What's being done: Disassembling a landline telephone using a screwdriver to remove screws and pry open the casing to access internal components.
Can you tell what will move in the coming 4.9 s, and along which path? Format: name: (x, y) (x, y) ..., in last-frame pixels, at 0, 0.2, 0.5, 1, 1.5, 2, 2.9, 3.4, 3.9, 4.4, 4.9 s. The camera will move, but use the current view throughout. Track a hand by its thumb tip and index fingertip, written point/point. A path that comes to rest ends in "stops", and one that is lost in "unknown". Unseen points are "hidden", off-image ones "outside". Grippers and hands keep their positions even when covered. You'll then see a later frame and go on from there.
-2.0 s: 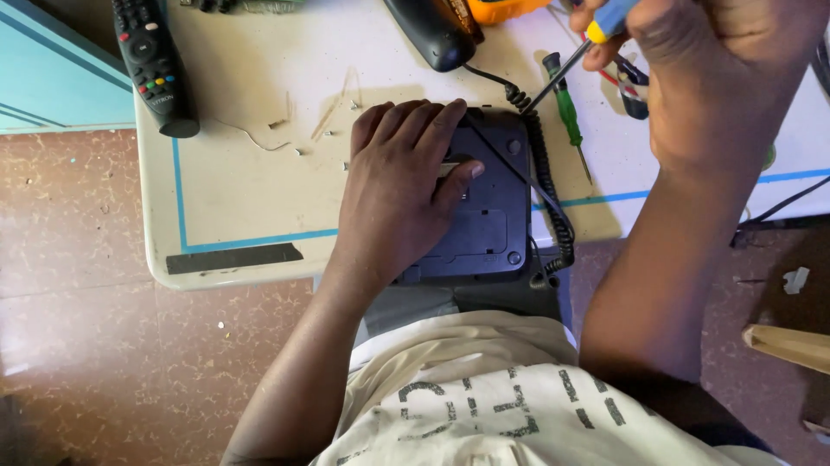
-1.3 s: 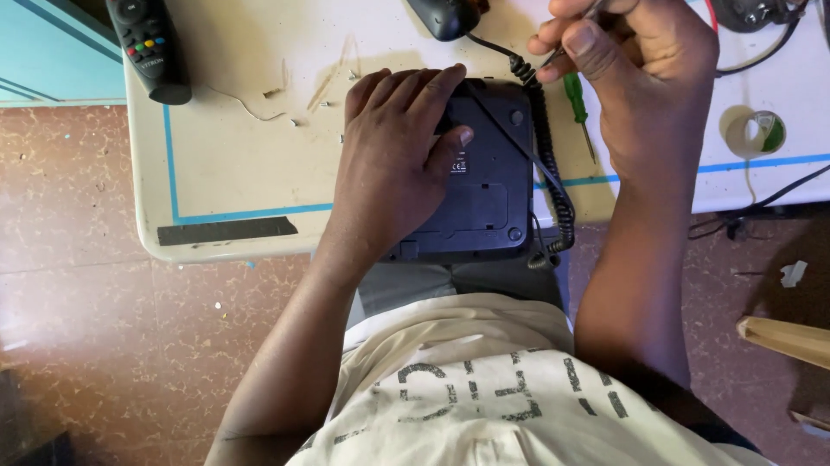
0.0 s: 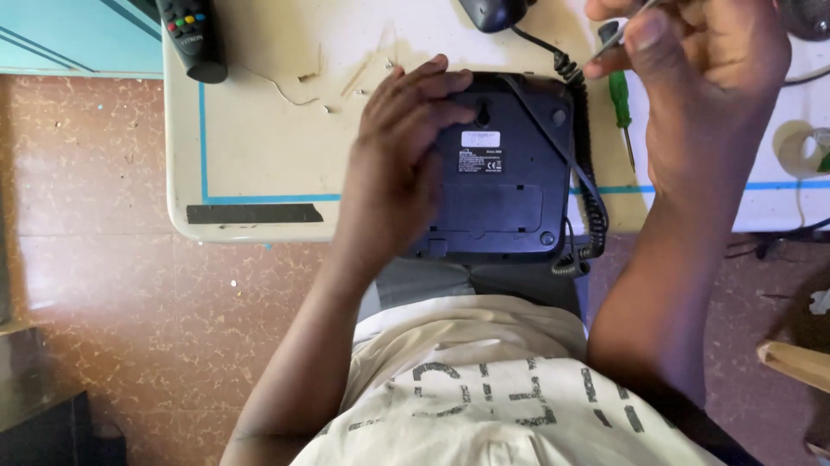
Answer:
blue and yellow screwdriver: (635, 16) outside outside outside outside outside (658, 89) (809, 69) (745, 7) outside (819, 25)
black telephone base: (482, 166) (482, 166) (482, 166) (482, 166) (482, 166) (482, 166) (497, 167) (525, 149) (585, 130) (582, 140) (612, 144)
telephone front panel with keypad: hidden hidden hidden hidden hidden hidden hidden hidden (562, 106) (591, 131) (628, 135)
left hand: (421, 144)/(471, 121) (464, 192)/(479, 120) (474, 189)/(480, 120) (472, 194)/(479, 123) (486, 128)/(499, 92) (442, 55)/(448, 50) (406, 152)/(378, 89) (404, 251)/(425, 139) (532, 291)/(551, 196) (545, 190)/(521, 60) (568, 211)/(560, 51)
right hand: (638, 21)/outside outside outside outside outside outside (627, 114)/(621, 79) (733, 108)/(716, 63) (696, 53)/outside (748, 54)/(716, 17) (797, 46)/(736, 29)

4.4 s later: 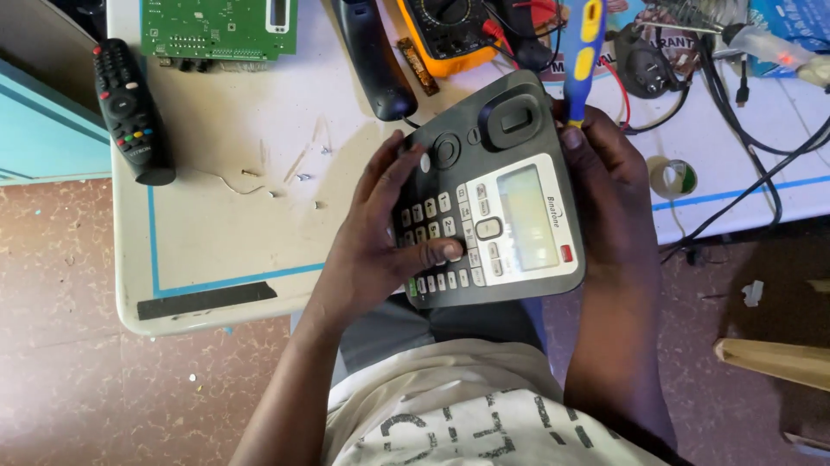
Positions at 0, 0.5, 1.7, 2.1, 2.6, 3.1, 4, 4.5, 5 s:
blue and yellow screwdriver: (578, 93) (594, 119) (503, 158) (490, 170) (496, 204) (508, 211) (626, 145) (582, 184) (550, 195)
black telephone base: (486, 201) (505, 202) (445, 220) (382, 208) (391, 215) (408, 220) (440, 203) (439, 203) (410, 182)
telephone front panel with keypad: (482, 197) (503, 200) (408, 257) hidden hidden hidden hidden hidden hidden
left hand: (456, 248)/(421, 148) (478, 262)/(444, 142) (408, 110)/(425, 87) (359, 93)/(398, 59) (360, 123)/(407, 81) (355, 151)/(380, 90) (400, 214)/(385, 173) (392, 217)/(380, 180) (345, 198)/(339, 151)
right hand: (570, 134)/(549, 109) (578, 137)/(553, 122) (459, 145)/(446, 90) (447, 154)/(443, 92) (441, 194)/(465, 124) (457, 205)/(485, 129) (579, 116)/(578, 91) (540, 174)/(541, 165) (502, 191)/(505, 149)

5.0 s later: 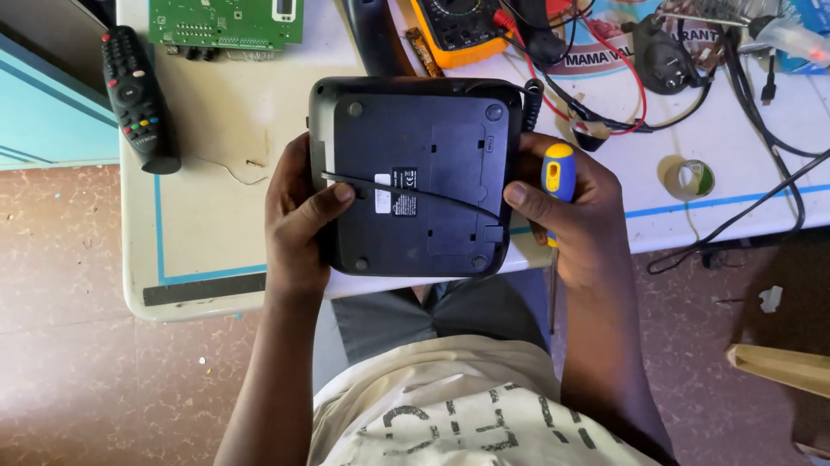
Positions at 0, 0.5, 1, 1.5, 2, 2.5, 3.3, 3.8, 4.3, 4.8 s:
blue and yellow screwdriver: (558, 194) (539, 194) (539, 197) (499, 148) (486, 148) (568, 103) (603, 139) (581, 151) (612, 146) (627, 150)
black telephone base: (415, 177) (407, 164) (412, 165) (409, 172) (413, 201) (480, 193) (500, 190) (495, 205) (519, 219) (523, 223)
telephone front panel with keypad: hidden hidden hidden (432, 191) hidden hidden hidden (523, 212) (556, 220) (565, 218)
left hand: (346, 192)/(342, 144) (332, 172)/(325, 117) (326, 166)/(326, 115) (392, 188)/(388, 122) (465, 243)/(394, 111) (493, 148)/(466, 36) (501, 131)/(484, 64) (549, 362)/(514, 128) (489, 205)/(557, 179) (548, 134)/(596, 179)
right hand: (508, 189)/(513, 145) (511, 170)/(502, 116) (514, 165)/(496, 113) (427, 128)/(449, 103) (421, 139)/(434, 106) (511, 111)/(510, 85) (543, 125)/(535, 100) (538, 131)/(526, 125) (548, 127)/(566, 145) (557, 140)/(576, 154)

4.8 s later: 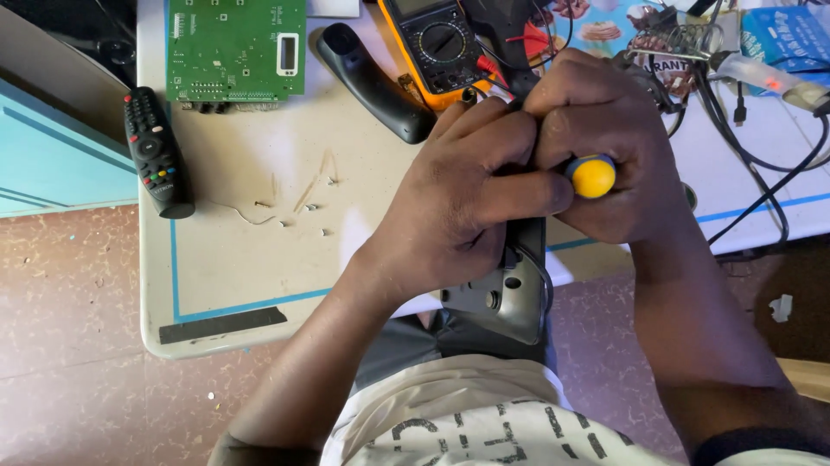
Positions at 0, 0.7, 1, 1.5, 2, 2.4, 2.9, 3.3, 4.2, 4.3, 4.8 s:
blue and yellow screwdriver: (591, 177) (591, 173) (590, 172) (660, 182) (655, 193) (651, 201) (622, 184) (591, 194) (580, 200) stops
black telephone base: (506, 246) (500, 254) (480, 243) (393, 249) (372, 266) (380, 268) (405, 264) (429, 257) (445, 264) stops
telephone front panel with keypad: (542, 239) (545, 255) (533, 236) (562, 203) (556, 173) (551, 151) (532, 139) (510, 134) (509, 151) (509, 153) (505, 143)
left hand: (521, 167)/(565, 205) (488, 185)/(542, 211) (454, 209)/(490, 195) (299, 266)/(333, 253) (317, 284)/(309, 275) (333, 290)/(323, 268) (337, 329)/(351, 284) (361, 320)/(374, 306) (459, 237)/(459, 204) (427, 225)/(433, 200) (366, 242)/(371, 217)
right hand: (529, 172)/(549, 182) (531, 178)/(547, 184) (550, 158)/(529, 175) (598, 166)/(613, 149) unknown

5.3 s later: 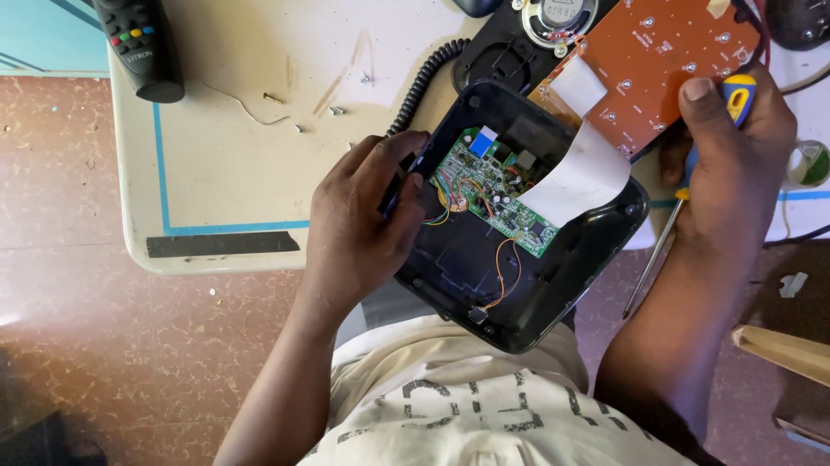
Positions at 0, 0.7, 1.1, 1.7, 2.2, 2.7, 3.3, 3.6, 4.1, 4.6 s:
blue and yellow screwdriver: (694, 158) (729, 180) (717, 155) (700, 157) (658, 203) (652, 185) (715, 31) (672, 18) (775, 181) (714, 113)
black telephone base: (515, 217) (498, 207) (495, 195) (507, 184) (511, 200) (505, 178) (505, 178) (508, 181) (504, 181) (513, 192)
telephone front panel with keypad: (616, 58) (645, 46) outside outside (570, 111) (572, 71) outside outside (463, 5) (463, 5)
left hand: (414, 178)/(424, 142) (391, 198)/(394, 127) (402, 205)/(413, 147) (521, 172)/(531, 120) (496, 236)/(516, 181) (500, 232)/(502, 202) (488, 246)/(498, 219) (495, 252)/(498, 230) (497, 255)/(515, 234) (403, 215)/(401, 181)
right hand: (692, 77)/(699, 92) (767, 71)/outside (761, 45)/outside (723, 38)/outside (660, 131)/(735, 96) (656, 87)/(736, 56) outside outside outside (757, 105)/outside

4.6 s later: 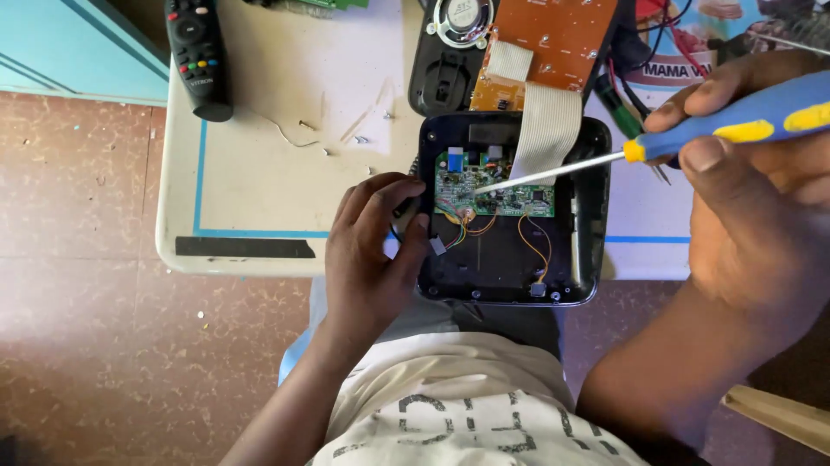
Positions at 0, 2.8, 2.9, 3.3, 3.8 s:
blue and yellow screwdriver: (668, 142) hidden (556, 39) (539, 62) (537, 50)
left hand: (419, 219)/(420, 190) (487, 132)/(491, 128) (486, 133)/(492, 127) (496, 134)/(488, 138) (496, 129)/(494, 127)

